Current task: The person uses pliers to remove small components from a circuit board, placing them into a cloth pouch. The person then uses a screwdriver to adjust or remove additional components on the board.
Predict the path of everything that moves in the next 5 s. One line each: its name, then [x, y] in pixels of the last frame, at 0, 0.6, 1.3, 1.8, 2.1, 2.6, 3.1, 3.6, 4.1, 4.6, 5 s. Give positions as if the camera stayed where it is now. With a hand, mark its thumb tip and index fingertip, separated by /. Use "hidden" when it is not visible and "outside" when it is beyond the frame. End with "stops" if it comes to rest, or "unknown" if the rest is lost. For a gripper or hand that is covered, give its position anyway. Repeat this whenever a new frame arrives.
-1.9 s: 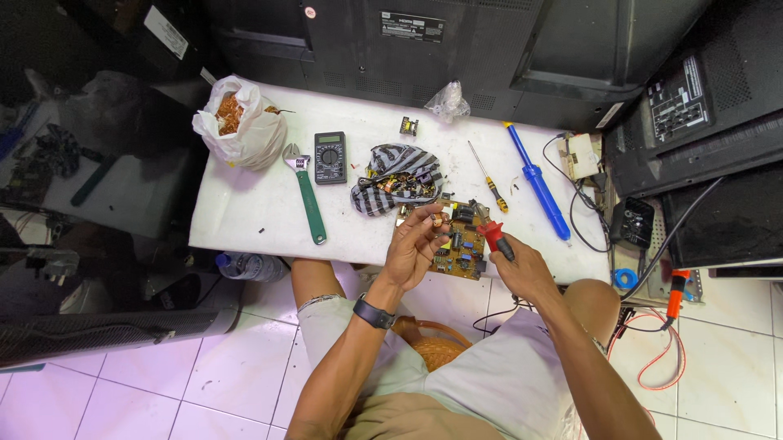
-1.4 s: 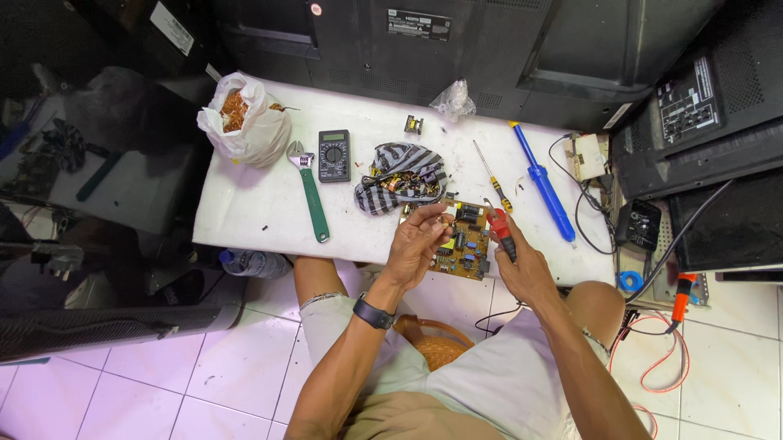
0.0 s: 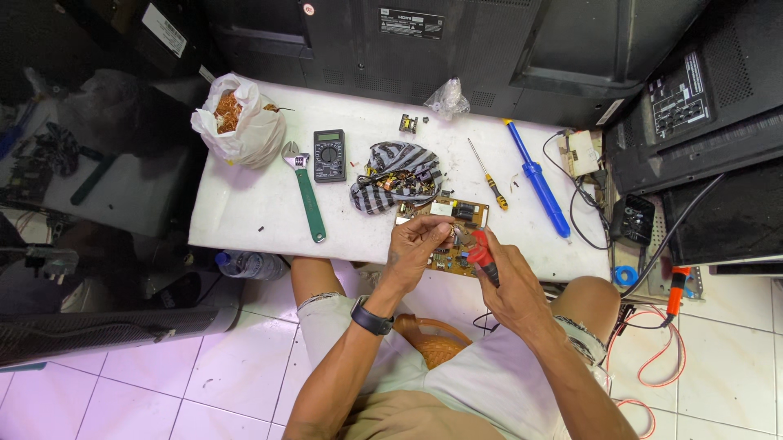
left hand: [447, 225]/[451, 219] [430, 215]/[441, 207] [436, 222]/[445, 213] [442, 224]/[448, 215] [447, 227]/[449, 213] [450, 232]/[447, 212] [450, 233]/[442, 206] [449, 232]/[441, 208] [449, 227]/[444, 213] [448, 228]/[444, 216] [447, 226]/[446, 219]
right hand: [480, 270]/[484, 229] [490, 265]/[490, 242] [476, 261]/[487, 221] [476, 259]/[490, 220] [478, 259]/[493, 219] [485, 257]/[495, 220] [476, 259]/[484, 223] [477, 259]/[480, 233] [471, 262]/[476, 264] [466, 262]/[465, 273] [467, 265]/[464, 291]

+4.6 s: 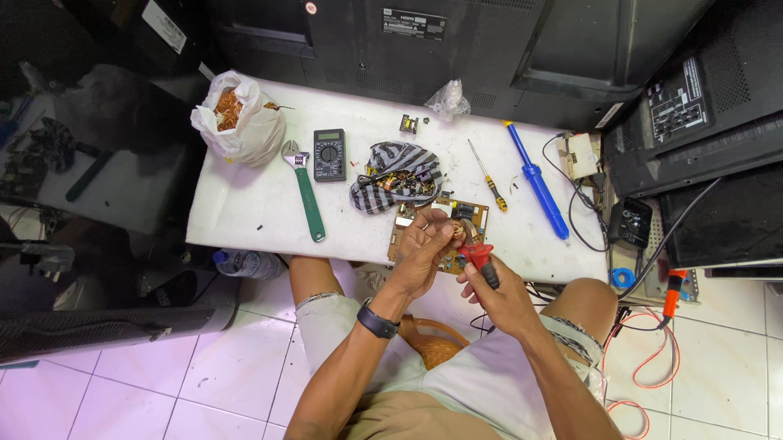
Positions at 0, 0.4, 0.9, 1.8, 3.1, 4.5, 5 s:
red-handled cutting pliers: [477, 255] [474, 257] [479, 255] [513, 225] [513, 232] [504, 234] [486, 244]
small copper coil: [458, 230] [457, 229] [457, 232] [463, 234] [472, 247] [467, 250] [458, 241]
left hand: [450, 227]/[445, 216] [448, 226]/[447, 219] [448, 229]/[447, 220] [456, 235]/[451, 216] [471, 253]/[467, 230] [461, 255]/[464, 239] [452, 245]/[460, 227]
right hand: [467, 261]/[465, 273] [468, 265]/[465, 290] [466, 266]/[467, 289] [483, 240]/[485, 238] [479, 242]/[479, 236] [476, 251]/[468, 251] [464, 264]/[462, 259]

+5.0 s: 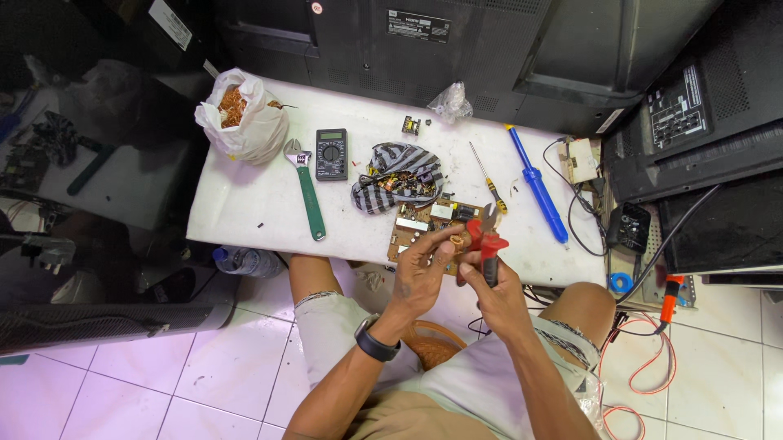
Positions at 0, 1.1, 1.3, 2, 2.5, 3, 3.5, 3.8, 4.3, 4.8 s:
red-handled cutting pliers: [486, 244] [477, 264] [476, 263] [475, 258] [468, 259] [470, 259] [477, 258] [477, 254] [470, 255] [489, 246]
small copper coil: [458, 241] [453, 243] [452, 242] [455, 239] [447, 231] [451, 236] [448, 233] [449, 232] [447, 230] [432, 223]
left hand: [451, 244]/[460, 227] [447, 238]/[459, 226] [446, 236]/[459, 223] [449, 236]/[460, 230] [436, 230]/[452, 229] [443, 229]/[454, 229] [441, 230]/[455, 233] [442, 229]/[454, 232] [437, 228]/[446, 234] [422, 225]/[430, 223]
right hand: [463, 264]/[461, 259] [467, 296]/[465, 289] [468, 295]/[467, 293] [464, 289]/[463, 288] [457, 297]/[450, 287] [458, 295]/[448, 282] [475, 284]/[475, 283] [465, 284]/[465, 280] [461, 299]/[454, 275] [469, 286]/[470, 257]

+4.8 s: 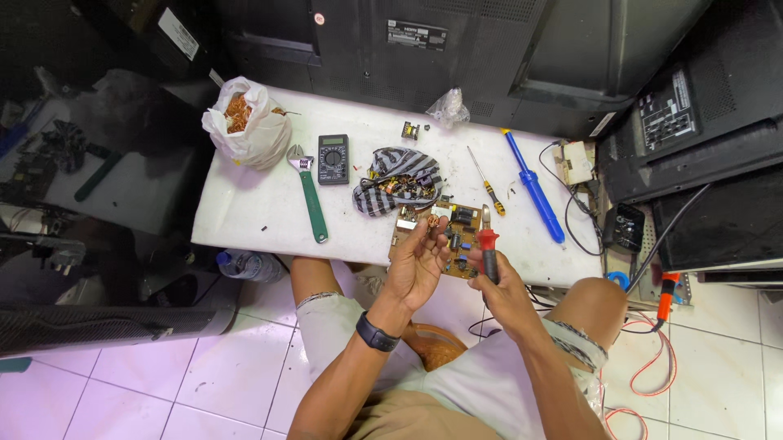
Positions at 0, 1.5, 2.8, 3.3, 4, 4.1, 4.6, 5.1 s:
red-handled cutting pliers: [488, 243] [482, 203] [488, 191] [488, 191] [488, 191] [488, 191] [488, 191] [482, 195]
small copper coil: [433, 221] [465, 202] [484, 196] [483, 201] [465, 209] [462, 211] [459, 212] [446, 211]
left hand: [423, 223]/[431, 221] [458, 207]/[464, 193] [482, 202]/[474, 181] [486, 210]/[472, 185] [460, 214]/[457, 207] [457, 215]/[455, 211] [458, 216]/[453, 212] [440, 208]/[449, 204]
right hand: [469, 281]/[470, 254] [481, 232]/[482, 219] [486, 204]/[491, 195] [489, 203]/[488, 194] [471, 217]/[466, 207] [468, 218]/[464, 208] [466, 218]/[459, 208] [482, 222]/[489, 212]

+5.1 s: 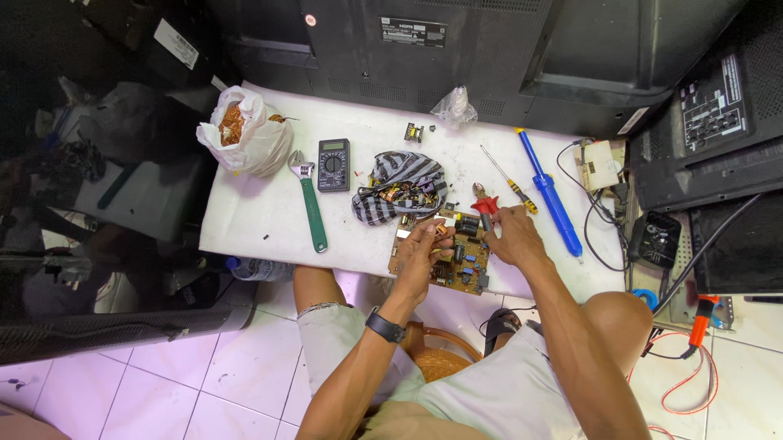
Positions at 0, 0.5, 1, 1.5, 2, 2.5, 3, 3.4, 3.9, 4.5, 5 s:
red-handled cutting pliers: [486, 207] [489, 206] [495, 224] [468, 224] [453, 216] [449, 212] [456, 208] [457, 208] [460, 224] [480, 244] [487, 243]
small copper coil: hidden hidden hidden hidden hidden hidden hidden [402, 190] [413, 210] [442, 224] [442, 220]
left hand: [432, 226]/[444, 221] [433, 228]/[443, 222] [436, 223]/[434, 216] [407, 185]/[408, 178] [391, 185]/[405, 160] [380, 178]/[389, 164] [393, 173]/[394, 170] [398, 196]/[404, 180] [404, 211]/[422, 207] [432, 223]/[441, 217] [433, 219]/[448, 210]
right hand: [486, 236]/[495, 223] [502, 223]/[494, 223] [487, 234]/[487, 245] [466, 239]/[480, 248] [458, 230]/[468, 235] [455, 228]/[466, 227] [461, 223]/[471, 226] [457, 223]/[471, 229] [457, 238]/[465, 237] [477, 258]/[480, 258] [484, 256]/[489, 245]

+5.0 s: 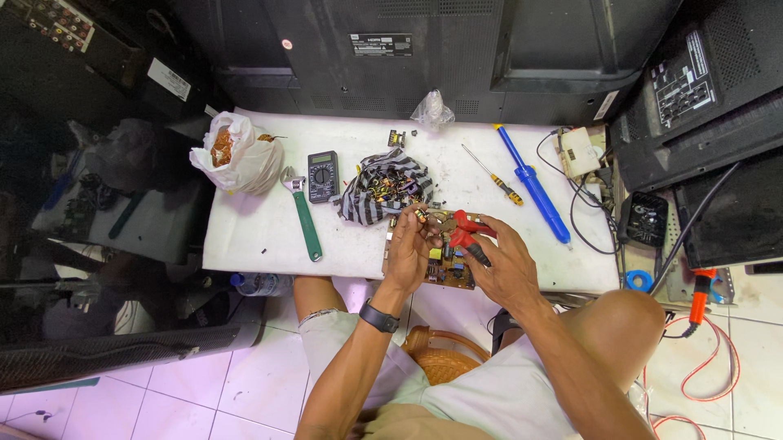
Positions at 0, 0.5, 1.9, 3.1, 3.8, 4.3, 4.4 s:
red-handled cutting pliers: [462, 233] [463, 234] [497, 235] [521, 239] [524, 251] [573, 274] [590, 290]
small copper coil: [421, 216] [432, 215] [478, 202] [495, 209] [505, 222] [549, 235] [569, 242]
left hand: [412, 216]/[425, 206] [422, 214]/[434, 206] [474, 200]/[479, 203] [485, 209]/[492, 200] [502, 224]/[506, 215] [546, 236]/[550, 231] [565, 244]/[569, 237]
right hand: [462, 247]/[466, 235] [457, 248]/[459, 241] [491, 244]/[493, 266] [516, 271]/[512, 245] [509, 281]/[510, 259] [554, 313]/[560, 292] [575, 329]/[580, 307]

